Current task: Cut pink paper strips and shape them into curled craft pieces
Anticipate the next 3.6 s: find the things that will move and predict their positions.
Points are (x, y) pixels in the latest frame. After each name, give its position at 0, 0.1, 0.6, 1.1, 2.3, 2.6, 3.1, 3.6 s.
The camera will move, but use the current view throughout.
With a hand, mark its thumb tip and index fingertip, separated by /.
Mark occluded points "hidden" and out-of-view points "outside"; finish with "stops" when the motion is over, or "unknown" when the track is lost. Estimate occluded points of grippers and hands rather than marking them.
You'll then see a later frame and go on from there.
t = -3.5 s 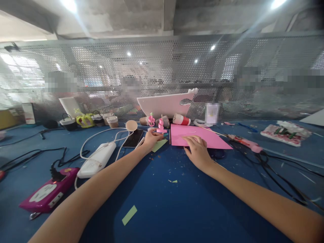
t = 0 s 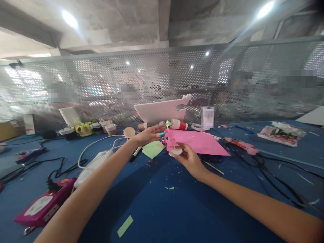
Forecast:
small teal pen-like tool: (161, 135) (165, 137) (171, 137) (173, 135) (164, 129) (173, 141) (166, 127) (171, 132)
left hand: (163, 138)/(167, 127) (167, 139)/(171, 129) (170, 139)/(171, 136) (174, 137)/(173, 131) (167, 133)/(173, 130) (173, 142)/(176, 134) (169, 131)/(173, 128) (172, 133)/(174, 130)

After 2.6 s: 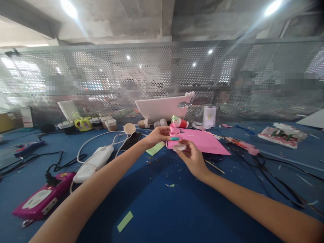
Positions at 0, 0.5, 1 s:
small teal pen-like tool: (174, 138) (168, 124) (173, 129)
left hand: (175, 140)/(178, 132) (171, 129)/(175, 125) (174, 130)/(176, 127)

